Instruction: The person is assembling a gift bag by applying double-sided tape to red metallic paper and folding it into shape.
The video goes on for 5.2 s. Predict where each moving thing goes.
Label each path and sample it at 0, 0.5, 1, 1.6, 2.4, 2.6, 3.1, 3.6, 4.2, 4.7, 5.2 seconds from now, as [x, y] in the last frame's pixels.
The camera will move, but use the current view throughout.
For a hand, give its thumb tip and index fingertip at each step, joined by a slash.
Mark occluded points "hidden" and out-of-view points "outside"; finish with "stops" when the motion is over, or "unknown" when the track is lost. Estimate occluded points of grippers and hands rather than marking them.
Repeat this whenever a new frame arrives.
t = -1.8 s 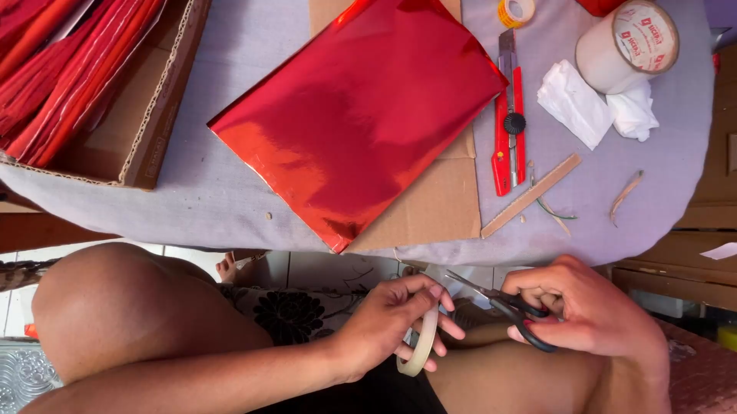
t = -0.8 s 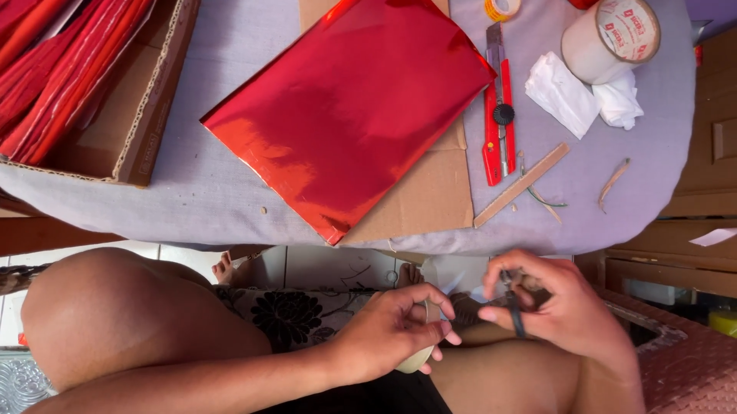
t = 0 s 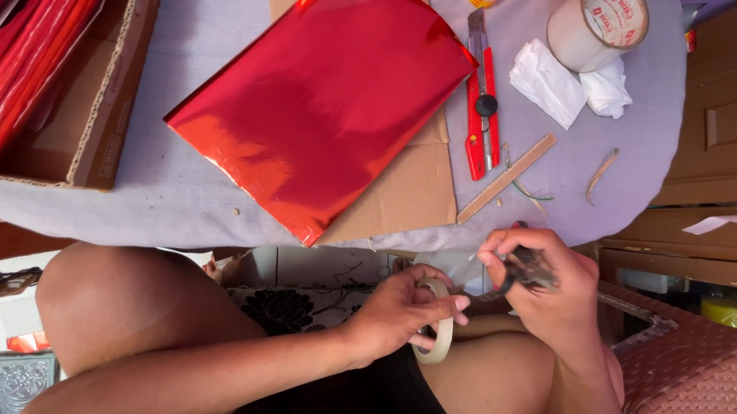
black and pink scissors: [522, 265] [498, 238] [510, 294] [494, 298] [530, 283] [541, 270] [537, 272] [528, 239] [519, 293] [507, 296] [522, 294]
thin clear tape roll: [434, 321] [434, 315] [432, 323] [425, 326] [445, 321] [449, 320] [441, 328] [456, 315] [453, 319] [444, 318] [440, 328]
left hand: [460, 302]/[455, 290] [456, 295]/[459, 285] [448, 282]/[461, 299] [443, 283]/[452, 307] [472, 327]/[472, 322] [474, 330]/[474, 321] [473, 303]/[470, 301] [477, 278]/[482, 282] [475, 279]/[484, 300] [468, 281]/[476, 303] [464, 333]/[473, 324]
right hand: [483, 263]/[503, 250] [517, 258]/[505, 213] [517, 331]/[536, 317] [500, 332]/[523, 323] [494, 297]/[504, 279] [504, 287]/[507, 266] [501, 281]/[515, 265] [535, 249]/[530, 212] [517, 326]/[548, 317] [509, 326]/[525, 318] [493, 315]/[492, 269]

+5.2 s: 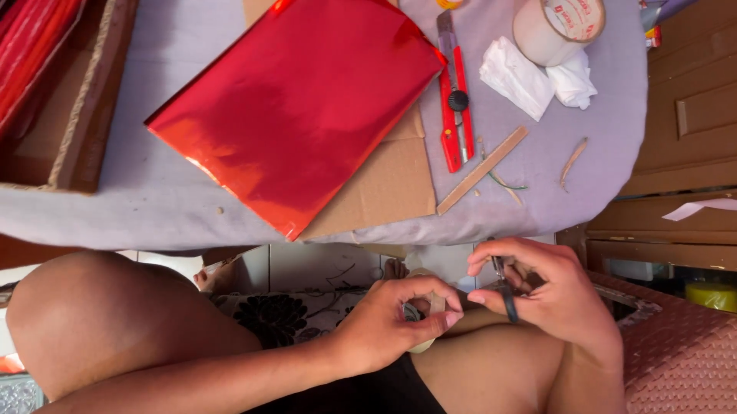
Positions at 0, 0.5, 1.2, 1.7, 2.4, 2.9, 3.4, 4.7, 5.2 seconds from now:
black and pink scissors: [504, 283] [442, 274] [409, 231] [461, 245] [423, 281] [431, 292] [402, 281] [309, 245] [295, 259]
thin clear tape roll: [426, 321] [355, 326] [332, 303] [338, 305] [338, 311] [328, 312] [313, 317] [160, 320] [156, 323]
left hand: [449, 323]/[458, 315] [405, 330]/[410, 302] [384, 276]/[387, 267] [380, 269]/[390, 272] [380, 276]/[390, 290] [373, 279]/[381, 289] [366, 324]/[371, 313] [251, 260]/[271, 262] [246, 265]/[267, 273]
right hand: [478, 306]/[474, 260] [416, 286]/[417, 263] [406, 241]/[396, 222] [473, 265]/[455, 216] [444, 320]/[462, 313] [442, 328]/[473, 315] [406, 304]/[386, 266] [333, 286]/[332, 266] [317, 288]/[335, 274]

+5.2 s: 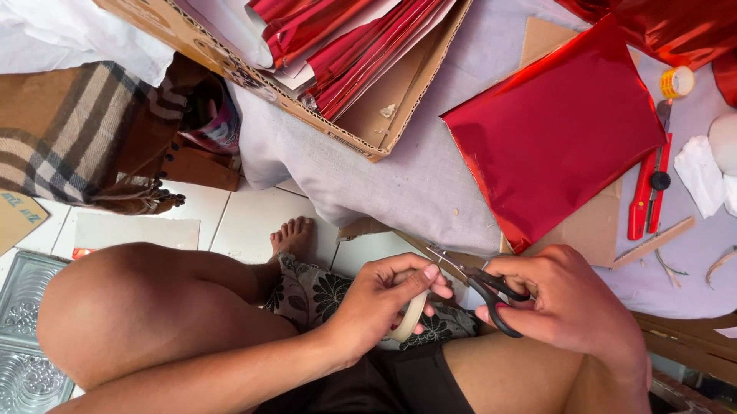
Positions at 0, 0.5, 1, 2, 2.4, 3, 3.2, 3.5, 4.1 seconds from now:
black and pink scissors: [480, 282] [505, 314] [614, 330] outside outside outside stops
thin clear tape roll: [409, 313] [408, 324] [573, 352] outside outside stops
left hand: [431, 272]/[443, 284] [436, 291]/[445, 297] [540, 386]/[548, 292] [647, 356]/[665, 324] [633, 349]/[649, 322] [620, 328]/[632, 323] [625, 333]/[643, 317] [631, 345]/[645, 308] [635, 339]/[644, 292]
right hand: [489, 315]/[511, 307] [503, 351]/[536, 340] [564, 353]/[566, 319] [730, 224]/outside [736, 295]/outside outside [684, 309]/[688, 293] [649, 315]/[656, 294] [659, 341]/[661, 338]

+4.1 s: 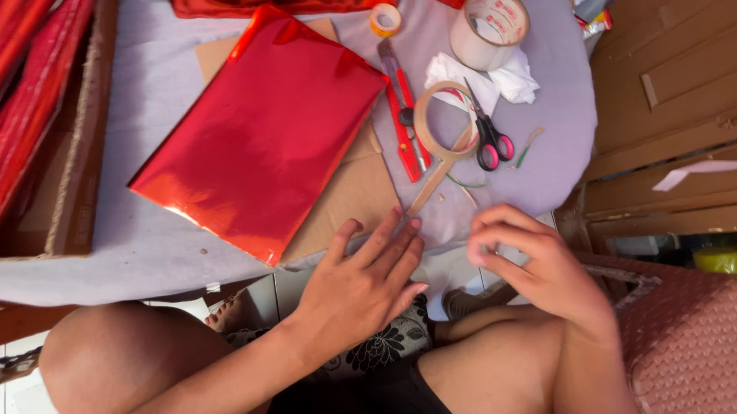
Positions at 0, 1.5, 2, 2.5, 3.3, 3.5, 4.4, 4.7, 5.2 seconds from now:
flat red foil-wrapped panel: [261, 135] [301, 97] [345, 222] [349, 310] [348, 327] [350, 325] [346, 334] [365, 339] [370, 351]
left hand: [426, 280]/[415, 233] [205, 149]/[204, 128] [227, 214]/[254, 190] [300, 251]/[304, 272] [328, 292]/[324, 283] [330, 295]/[328, 286] [342, 307]/[333, 292] [352, 337]/[327, 318] [346, 330]/[331, 313]
right hand: [476, 261]/[475, 258] [403, 173]/[461, 76] [423, 241]/[525, 139] [451, 224]/[526, 149] [440, 258]/[444, 244] [423, 281]/[430, 265] [393, 296]/[403, 268] [401, 289]/[403, 276] [364, 317]/[344, 309]

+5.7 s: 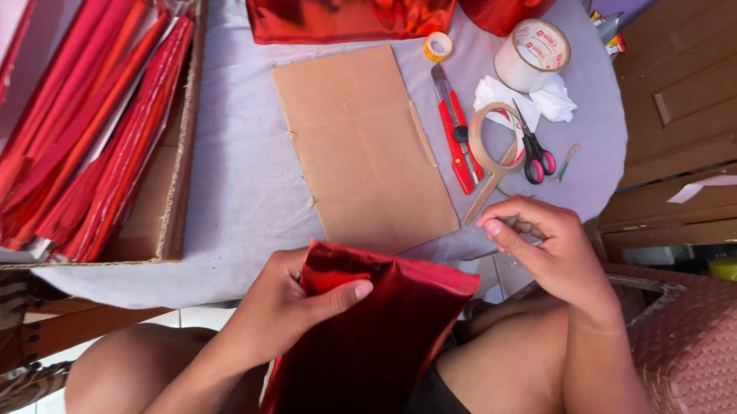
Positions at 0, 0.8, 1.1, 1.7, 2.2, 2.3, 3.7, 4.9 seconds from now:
flat red foil-wrapped panel: [371, 334] [397, 346] [399, 346] [399, 347] [400, 354] [406, 351] [413, 338] [437, 352]
left hand: [362, 292]/[366, 289] [395, 313]/[399, 299] [391, 316]/[399, 299] [391, 322]/[387, 316] [390, 329]/[383, 321] [390, 334]/[388, 321] [398, 333]/[377, 278] [417, 330]/[416, 322]
right hand: [489, 229]/[483, 226] [478, 265]/[476, 254] [493, 266]/[491, 258] [470, 301]/[478, 282] [455, 295]/[459, 281] [456, 300]/[458, 288] [459, 325]/[457, 302] [489, 269]/[487, 250]

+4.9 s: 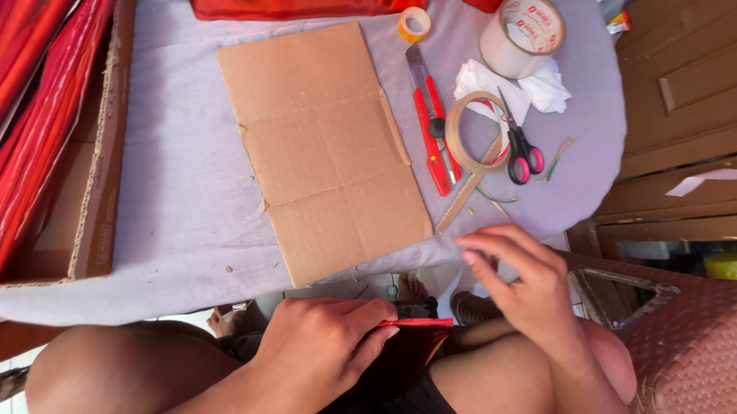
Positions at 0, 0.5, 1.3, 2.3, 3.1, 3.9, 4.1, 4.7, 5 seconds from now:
flat red foil-wrapped panel: [405, 354] [391, 343] [378, 345] [367, 373] [396, 366] [366, 385] [360, 399] [376, 373] [373, 366]
left hand: [385, 330]/[384, 321] [371, 321]/[383, 253] [363, 318]/[367, 292] [360, 339]/[350, 322] [364, 369]/[371, 350] [352, 350]/[366, 342] [355, 354]/[363, 347] [358, 350]/[346, 353] [354, 344]/[352, 313]
right hand: [467, 261]/[464, 242] [425, 264]/[420, 250] [448, 314]/[445, 305] [396, 325]/[394, 299] [409, 351]/[409, 345] [397, 336]/[395, 327] [388, 346]/[391, 339] [396, 347]/[390, 338] [405, 272]/[401, 257]

